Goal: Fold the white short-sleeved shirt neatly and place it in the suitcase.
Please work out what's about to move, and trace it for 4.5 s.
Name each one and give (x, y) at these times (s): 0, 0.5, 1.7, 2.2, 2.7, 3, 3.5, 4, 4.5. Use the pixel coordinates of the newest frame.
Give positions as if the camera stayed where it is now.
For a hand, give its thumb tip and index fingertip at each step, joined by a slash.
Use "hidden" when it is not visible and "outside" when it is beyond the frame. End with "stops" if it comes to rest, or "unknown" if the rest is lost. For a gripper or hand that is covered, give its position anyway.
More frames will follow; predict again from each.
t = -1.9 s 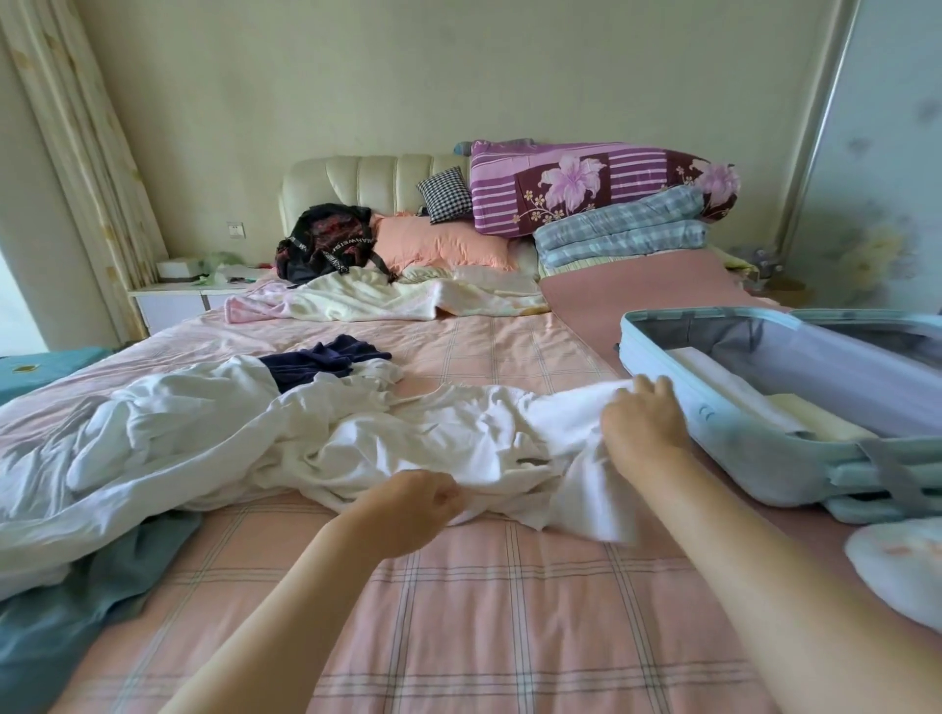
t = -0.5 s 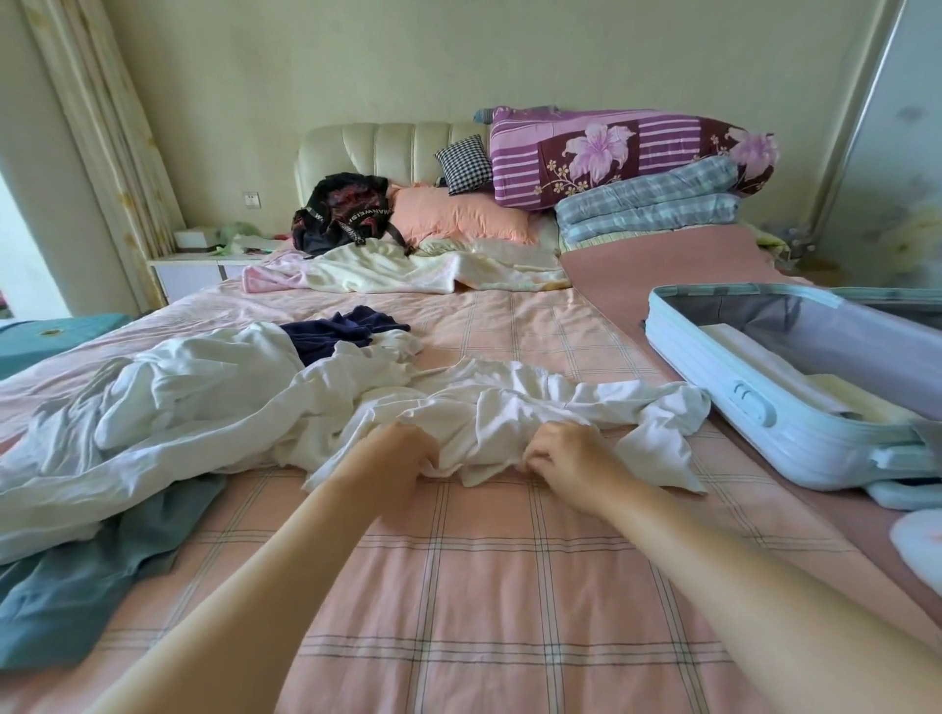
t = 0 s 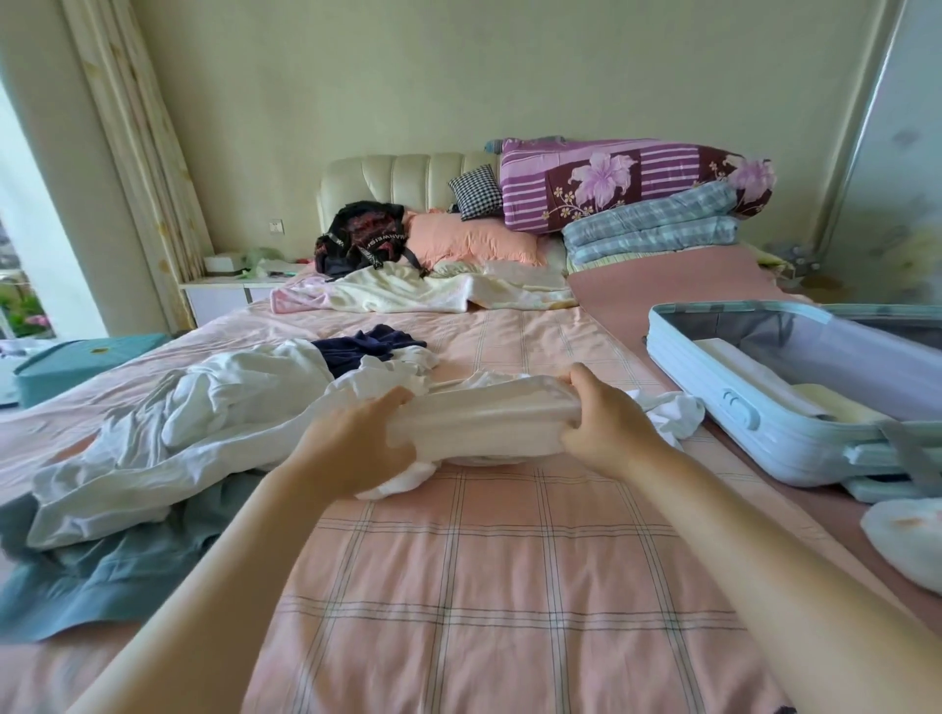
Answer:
white shirt: (478, 418) (477, 426) (456, 456) (477, 448) (490, 497) (496, 498) (505, 518) (514, 506) (529, 504)
left hand: (405, 441)/(415, 403) (397, 429)/(392, 438) (320, 442)/(342, 426) (419, 468)/(418, 481) (439, 470)/(458, 445) (431, 452)/(441, 455) (474, 532)/(474, 527) (541, 597)/(557, 592) (515, 393)/(527, 403)
right hand: (567, 426)/(557, 394) (568, 427)/(551, 429) (600, 444)/(590, 436) (559, 469)/(555, 471) (578, 466)/(580, 453) (604, 473)/(569, 462) (597, 491)/(585, 495) (693, 577)/(688, 569) (613, 400)/(595, 405)

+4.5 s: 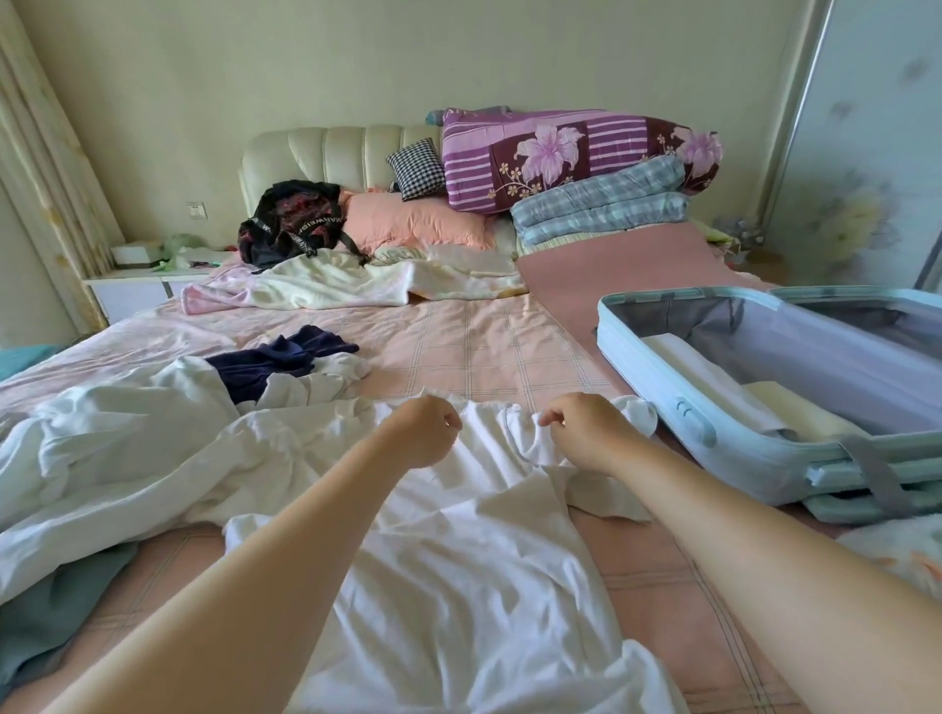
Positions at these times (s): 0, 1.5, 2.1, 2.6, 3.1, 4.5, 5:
white shirt: (464, 552) (448, 487) (372, 475) (401, 487) (429, 478) (414, 537) (395, 607)
left hand: (444, 419)/(460, 428) (399, 407)/(379, 374) (285, 329)/(281, 327) (319, 418)/(334, 413) (357, 373)/(357, 369) (249, 601)/(223, 596) outside
right hand: (558, 421)/(538, 426) (470, 390)/(458, 389) (386, 340)/(391, 355) (432, 385)/(425, 364) (482, 364)/(483, 368) (235, 697)/(270, 649) outside

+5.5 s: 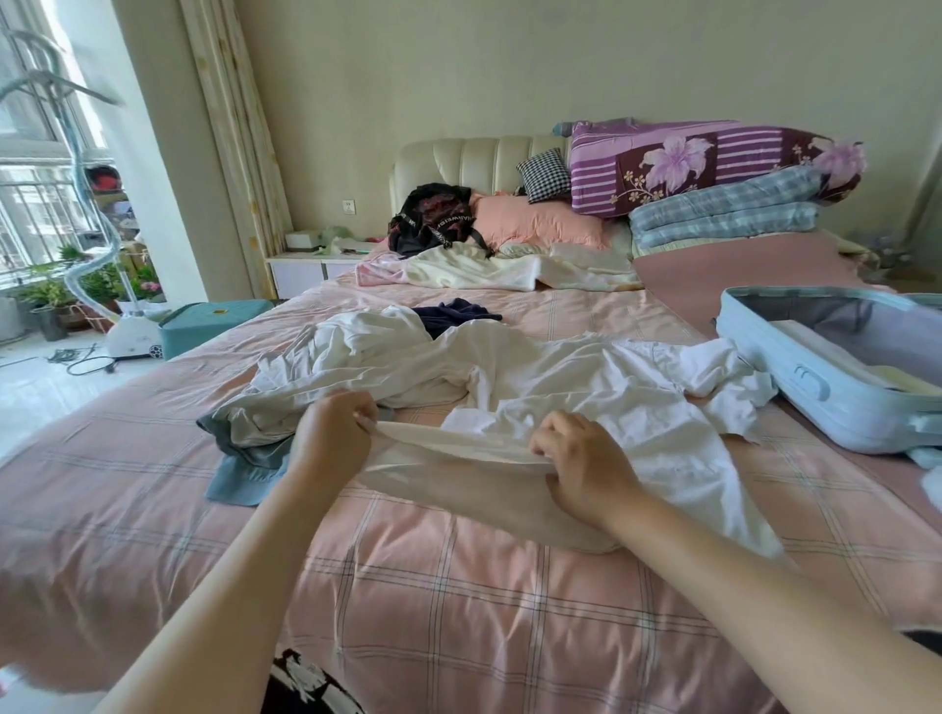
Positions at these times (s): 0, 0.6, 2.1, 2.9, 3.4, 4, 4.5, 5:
white shirt: (574, 420) (587, 440) (599, 451) (619, 481) (600, 442) (608, 427) (582, 426) (579, 429)
left hand: (351, 426)/(374, 426) (390, 517)/(421, 499) (686, 526)/(697, 541) (721, 526)/(717, 523) (711, 409)/(716, 379) (658, 328)/(657, 330) (541, 364)/(541, 357) (507, 366)/(523, 370)
right hand: (562, 469)/(544, 463) (551, 534)/(540, 528) (826, 513)/(814, 519) (816, 547)/(781, 552) (729, 400)/(735, 396) (687, 332)/(678, 313) (642, 376)/(626, 364) (667, 390)/(647, 389)

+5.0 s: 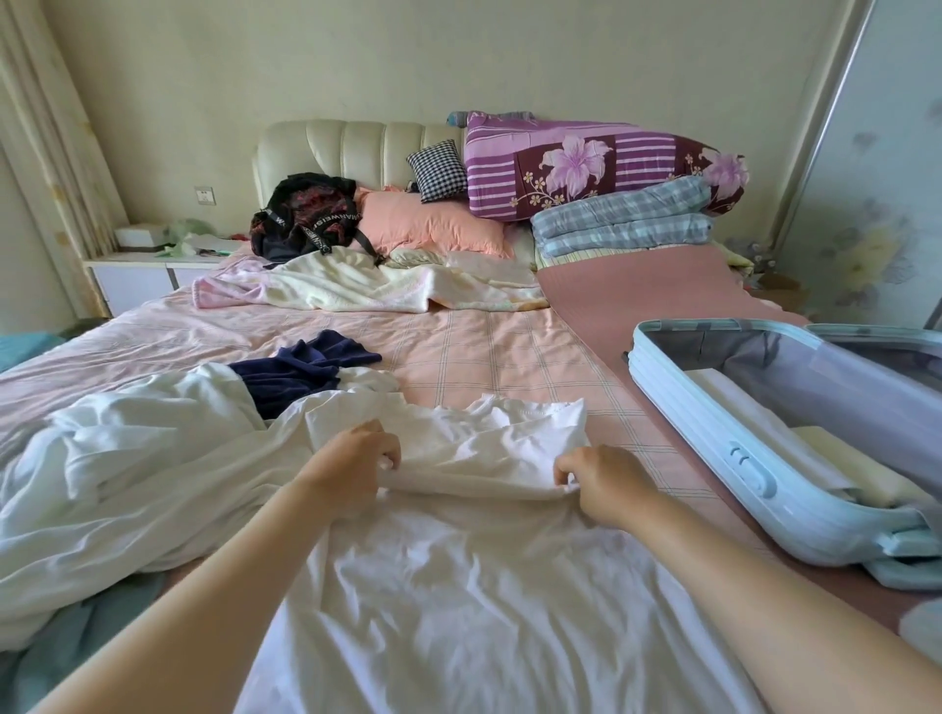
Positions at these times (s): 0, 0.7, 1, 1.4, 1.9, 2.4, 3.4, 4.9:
white shirt: (471, 559) (444, 552) (439, 542) (440, 541) (454, 550) (475, 551) (488, 547) (419, 551)
left hand: (366, 469)/(391, 472) (304, 483)/(340, 469) (292, 414)/(297, 392) (350, 471)/(373, 466) (395, 459)/(411, 462) (496, 452)/(493, 455) (547, 492)/(535, 448) (93, 530)/(95, 514)
right hand: (584, 487)/(559, 484) (473, 453)/(459, 456) (497, 412)/(495, 396) (484, 506)/(471, 453) (576, 499)/(533, 452) (598, 447)/(591, 459) (571, 503)/(563, 456) (175, 505)/(139, 487)

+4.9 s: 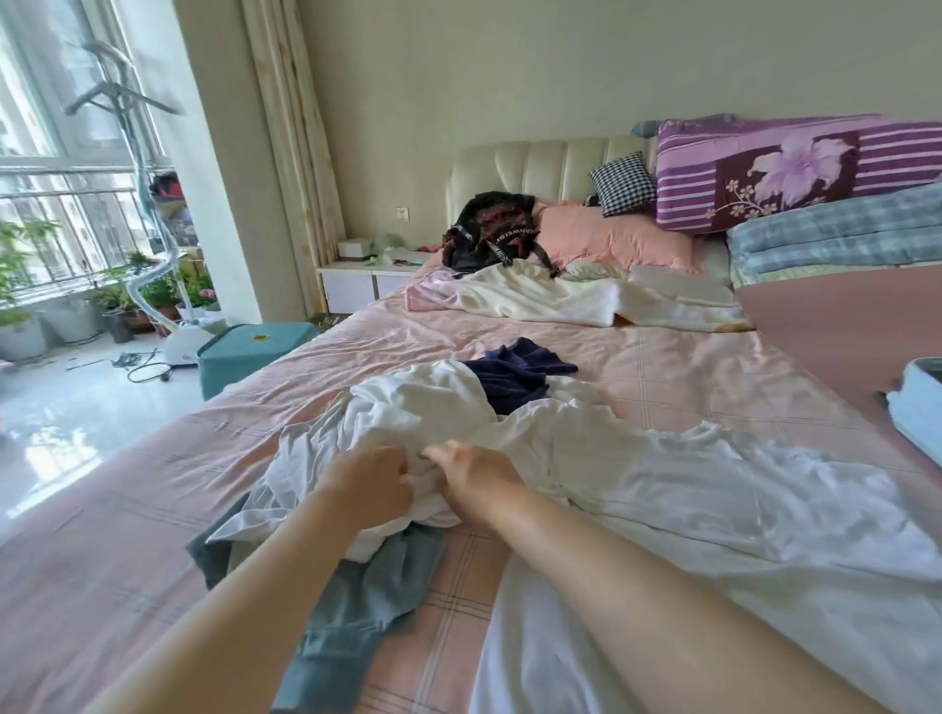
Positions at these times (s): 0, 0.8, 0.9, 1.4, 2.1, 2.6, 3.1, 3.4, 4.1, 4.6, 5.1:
white shirt: (670, 567) (726, 604) (744, 608) (724, 601) (695, 587) (686, 566) (716, 579) (717, 574) (718, 572) (712, 577) (720, 606)
left hand: (405, 483)/(400, 470) (710, 462)/(692, 477) (755, 515)/(760, 534) (605, 500)/(623, 471) (583, 451)/(608, 445) (561, 409)/(560, 392) (649, 475)/(640, 451) (743, 518)/(773, 508) (796, 543)/(773, 481) (742, 496)/(737, 470) (551, 501)/(525, 478)
right hand: (452, 475)/(424, 455) (696, 427)/(692, 468) (709, 470)/(708, 507) (819, 486)/(816, 454) (769, 492)/(779, 512) (777, 447)/(764, 431) (793, 519)/(785, 497) (878, 562)/(824, 515) (845, 522)/(868, 515) (839, 502)/(805, 459) (650, 517)/(629, 473)

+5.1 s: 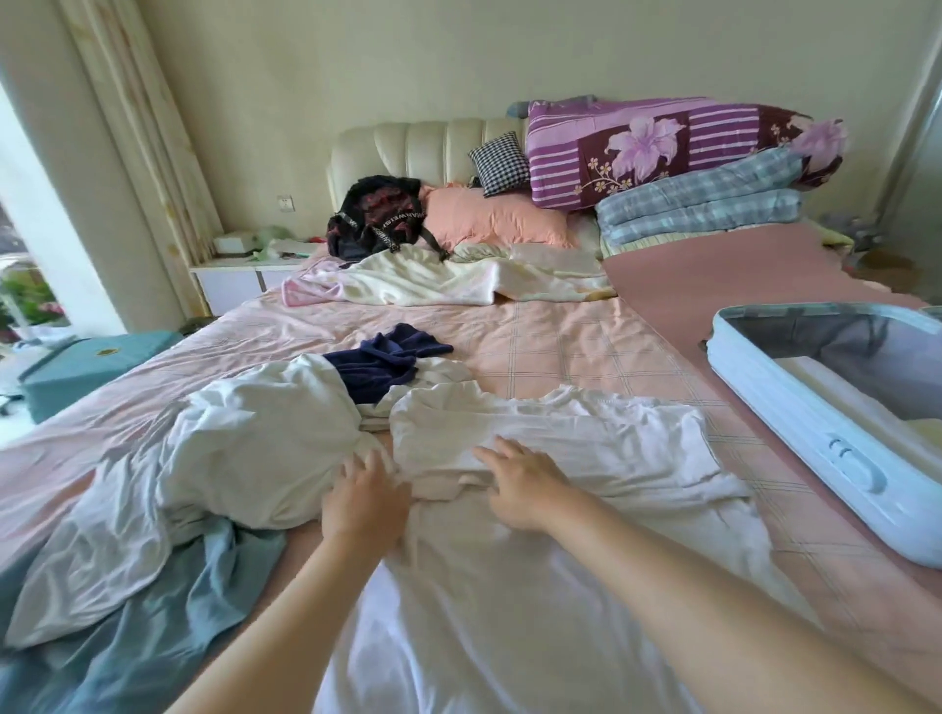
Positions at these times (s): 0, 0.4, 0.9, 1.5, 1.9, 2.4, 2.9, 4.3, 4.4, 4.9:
white shirt: (552, 552) (557, 557) (559, 648) outside outside (586, 691) (564, 510) (556, 482) (562, 481) (553, 475)
left hand: (401, 483)/(377, 464) (353, 509)/(346, 502) (566, 674)/(545, 659) outside outside (613, 706)/(621, 707) (598, 520)/(587, 434) (506, 409)/(507, 409) (504, 395)/(506, 391) (526, 410)/(535, 383)
right hand: (494, 482)/(478, 444) (436, 525)/(426, 488) (588, 652)/(555, 574) outside outside (842, 658)/(828, 655) (711, 503)/(706, 423) (667, 410)/(668, 424) (681, 388)/(678, 398) (672, 406)/(669, 393)

